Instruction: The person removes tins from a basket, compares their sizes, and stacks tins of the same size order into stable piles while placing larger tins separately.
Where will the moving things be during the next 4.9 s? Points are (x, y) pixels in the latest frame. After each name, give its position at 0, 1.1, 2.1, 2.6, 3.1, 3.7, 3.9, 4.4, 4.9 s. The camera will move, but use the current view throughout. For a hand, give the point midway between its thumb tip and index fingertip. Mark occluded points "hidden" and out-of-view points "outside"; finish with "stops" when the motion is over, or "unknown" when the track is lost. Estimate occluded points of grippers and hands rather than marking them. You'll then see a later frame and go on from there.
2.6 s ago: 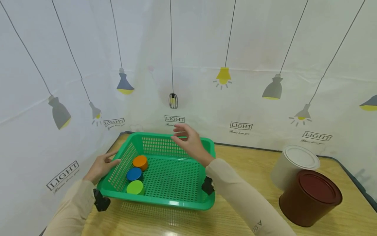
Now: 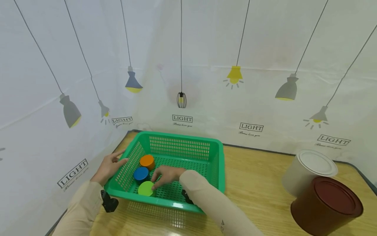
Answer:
small lime green tin: (147, 189) (152, 188) (154, 185) (157, 174) (171, 160) (213, 162) (227, 165) (245, 178) (248, 189)
right hand: (154, 183) (156, 184) (156, 181) (160, 172) (171, 156) (212, 156) (224, 159) (242, 171) (245, 181)

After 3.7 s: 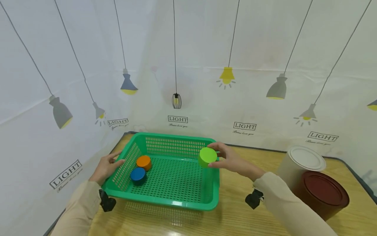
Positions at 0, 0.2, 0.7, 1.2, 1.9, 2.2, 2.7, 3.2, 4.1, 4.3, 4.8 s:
small lime green tin: (207, 157) (221, 160) (239, 173) (242, 185) stops
right hand: (207, 154) (218, 156) (237, 168) (240, 178) (240, 180) (240, 180) (242, 170) (226, 145) (176, 133) (169, 135) (159, 143)

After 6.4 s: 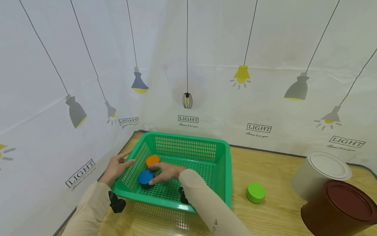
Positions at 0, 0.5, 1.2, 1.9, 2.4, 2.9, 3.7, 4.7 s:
small blue tin: (146, 179) (147, 181) (146, 188) (150, 190) (153, 190) (153, 188) (158, 180) (162, 177)
right hand: (151, 172) (150, 175) (152, 182) (152, 184) (158, 185) (157, 183) (160, 174) (162, 174)

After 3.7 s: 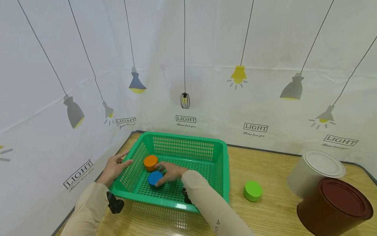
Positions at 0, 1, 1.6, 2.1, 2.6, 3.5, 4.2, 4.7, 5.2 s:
small blue tin: (156, 180) (160, 177) (169, 163) (200, 162) (244, 168) (256, 185) stops
right hand: (158, 174) (160, 174) (169, 161) (198, 158) (240, 163) (251, 178) (253, 174) (241, 158) (207, 144)

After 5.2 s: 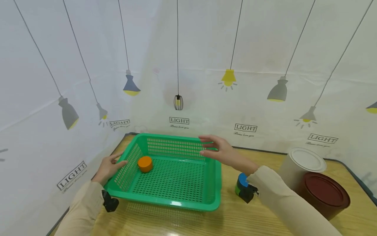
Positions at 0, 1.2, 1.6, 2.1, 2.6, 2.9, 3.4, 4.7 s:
small orange tin: (145, 164) (145, 164) (145, 164) (145, 164) (146, 164) (144, 167) (143, 170) (138, 181)
right hand: (200, 142) (158, 145) (161, 155) (155, 160) (148, 160) (148, 162) (146, 164) (144, 174)

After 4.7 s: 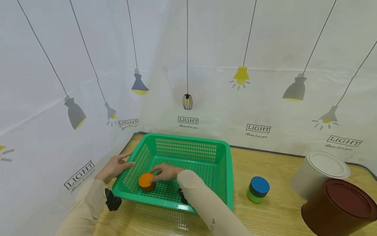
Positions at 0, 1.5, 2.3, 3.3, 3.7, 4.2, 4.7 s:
small orange tin: (147, 182) (149, 188) (158, 184) (168, 167) (193, 166) (240, 166) (262, 177)
right hand: (152, 175) (152, 183) (160, 178) (169, 165) (193, 163) (237, 161) (258, 170)

